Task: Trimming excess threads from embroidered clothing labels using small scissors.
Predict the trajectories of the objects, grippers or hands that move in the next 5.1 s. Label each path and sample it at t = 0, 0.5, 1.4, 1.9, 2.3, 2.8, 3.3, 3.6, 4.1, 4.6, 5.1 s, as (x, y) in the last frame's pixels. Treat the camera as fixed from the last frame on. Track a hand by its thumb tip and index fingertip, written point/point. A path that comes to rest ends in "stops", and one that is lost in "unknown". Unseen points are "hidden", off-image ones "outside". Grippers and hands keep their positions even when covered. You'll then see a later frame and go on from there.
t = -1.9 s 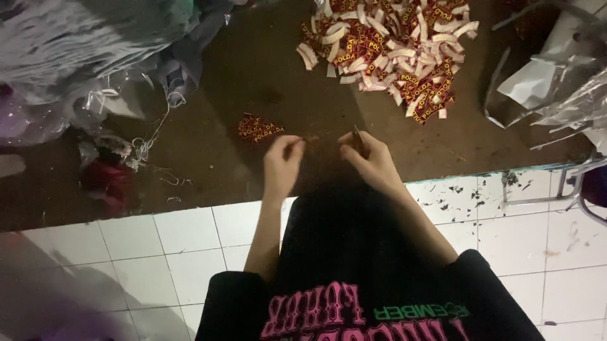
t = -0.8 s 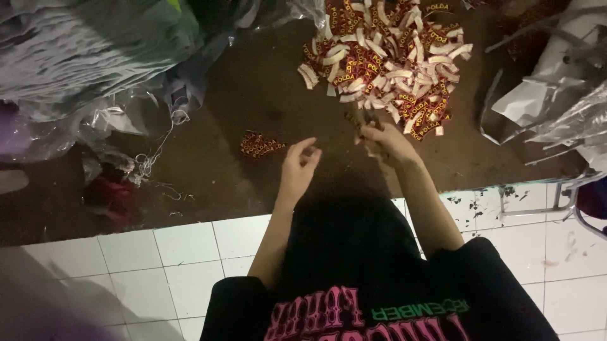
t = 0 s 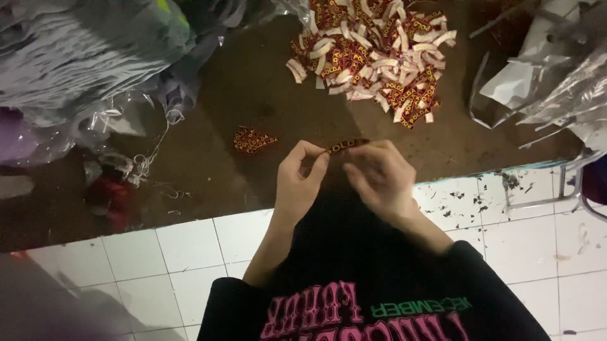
small metal thread snips: (364, 167) (375, 143) (351, 159) (351, 160) (349, 157) (347, 157) (349, 163) (351, 164) (347, 165) (351, 155) (343, 160)
left hand: (327, 155)/(329, 157) (335, 161)/(338, 159) (318, 153)/(324, 151) (320, 156)/(327, 155) (319, 156)/(327, 155) (325, 158)/(331, 158) (320, 160)/(328, 161) (328, 165)/(337, 168) (320, 158)/(330, 160) (323, 154)/(329, 150) (322, 157)/(326, 154)
right hand: (347, 167)/(353, 154) (345, 154)/(344, 166) (345, 170)/(354, 157) (345, 171)/(352, 159) (342, 170)/(354, 154) (339, 171)/(350, 156) (343, 174)/(356, 157) (345, 174)/(347, 163) (342, 171)/(350, 163) (343, 167)/(357, 152) (340, 169)/(341, 160)

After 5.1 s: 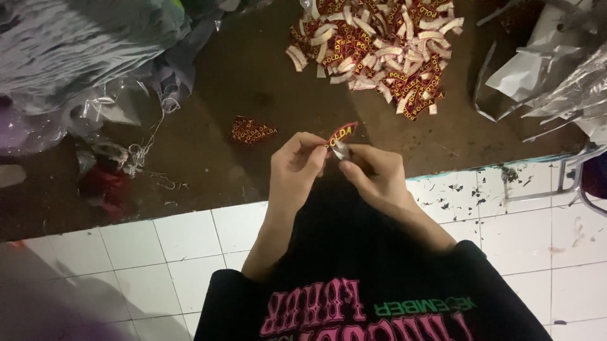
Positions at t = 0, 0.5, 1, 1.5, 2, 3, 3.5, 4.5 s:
small metal thread snips: (345, 153) (342, 153) (352, 152) (378, 154) (351, 149) (345, 149) stops
left hand: (324, 150)/(328, 147) (321, 147)/(326, 145) (321, 150)/(326, 145) (321, 149)/(328, 144) (337, 149)/(337, 148) (315, 142)/(321, 140) (316, 144)/(323, 142) (323, 146)/(331, 142)
right hand: (342, 163)/(344, 154) (337, 162)/(344, 151) (347, 163)/(357, 151) (364, 162)/(365, 139) (347, 148)/(350, 143) (339, 162)/(347, 145) (338, 165)/(350, 145) (337, 158)/(346, 147)

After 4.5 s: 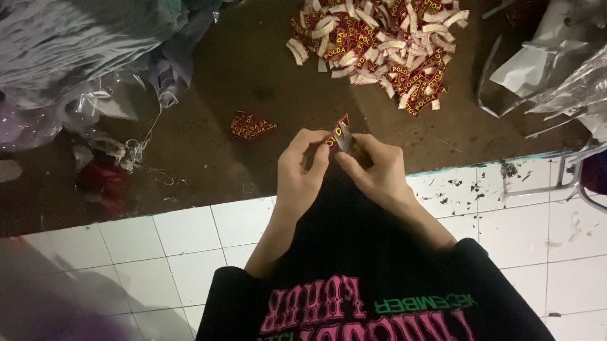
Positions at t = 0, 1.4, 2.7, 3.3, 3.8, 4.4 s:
left hand: (326, 144)/(334, 139) (323, 144)/(325, 141) (317, 143)/(323, 149) (313, 143)/(321, 147) stops

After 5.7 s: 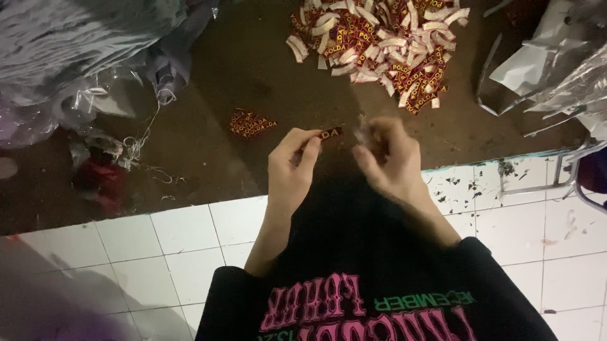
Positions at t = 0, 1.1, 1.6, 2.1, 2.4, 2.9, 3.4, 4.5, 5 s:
small metal thread snips: (368, 137) (356, 149) (353, 142) (355, 149) (352, 153) (358, 152) (349, 142) (341, 145) (341, 145)
left hand: (316, 137)/(325, 138) (330, 143)/(334, 144) (329, 145)/(330, 145) (324, 142)/(327, 141) (328, 145)/(332, 146) (309, 136)/(314, 138) (317, 139)/(323, 135) stops
right hand: (357, 151)/(368, 131) (339, 142)/(338, 135) (348, 138)/(349, 142) (341, 143)/(341, 133) (338, 146)/(339, 138) (343, 157)/(349, 146) (337, 159)/(348, 140) (335, 162)/(340, 144) (338, 160)/(341, 150)

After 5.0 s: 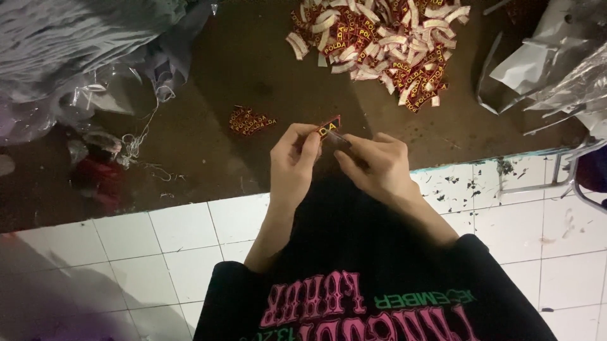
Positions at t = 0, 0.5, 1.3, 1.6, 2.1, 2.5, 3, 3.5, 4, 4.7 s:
small metal thread snips: (341, 142) (346, 142) (341, 143) (355, 136) (368, 129) (365, 131) (387, 117) (381, 122) (360, 125) hidden
maroon POLDA embroidered label: (325, 129) (323, 128) (319, 138) (320, 136) (338, 138) (337, 138) (337, 142) (343, 134) (264, 125) (256, 124)
left hand: (317, 136)/(326, 136) (314, 135)/(322, 134) (323, 137)/(329, 135) (321, 139)/(327, 137) (334, 139)/(335, 133) (332, 138)/(334, 139) (297, 130)/(308, 145) (334, 139)/(334, 140) (267, 127)/(266, 125) (316, 138)/(317, 133)
right hand: (338, 157)/(341, 147) (340, 156)/(348, 143) (337, 156)/(344, 145) (347, 150)/(353, 138) (349, 137)/(346, 137) (343, 137)/(340, 137) (358, 127)/(354, 131) (356, 130)/(352, 129) (344, 127)/(345, 121) (352, 63)/(359, 66)

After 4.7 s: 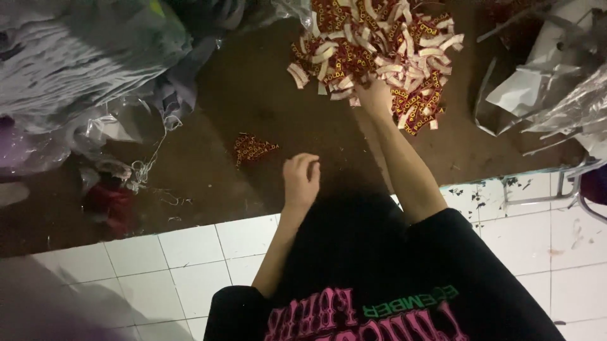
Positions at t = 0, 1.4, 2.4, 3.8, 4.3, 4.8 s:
small metal thread snips: hidden (366, 156) hidden (398, 152) (371, 183) (357, 179)
maroon POLDA embroidered label: (364, 81) (336, 166) hidden hidden hidden hidden
maroon POLDA embroidered label: hidden hidden (405, 85) (353, 170) stops
left hand: (317, 164)/(318, 159) (325, 168)/(326, 167) (292, 156)/(291, 149) (329, 176)/(337, 177) (328, 180)/(333, 180) (332, 187)/(339, 186)
right hand: (351, 86)/(358, 89) (348, 162)/(348, 172) (401, 87)/(407, 88) (367, 166)/(368, 166) (359, 196)/(373, 178) (350, 196)/(363, 175)

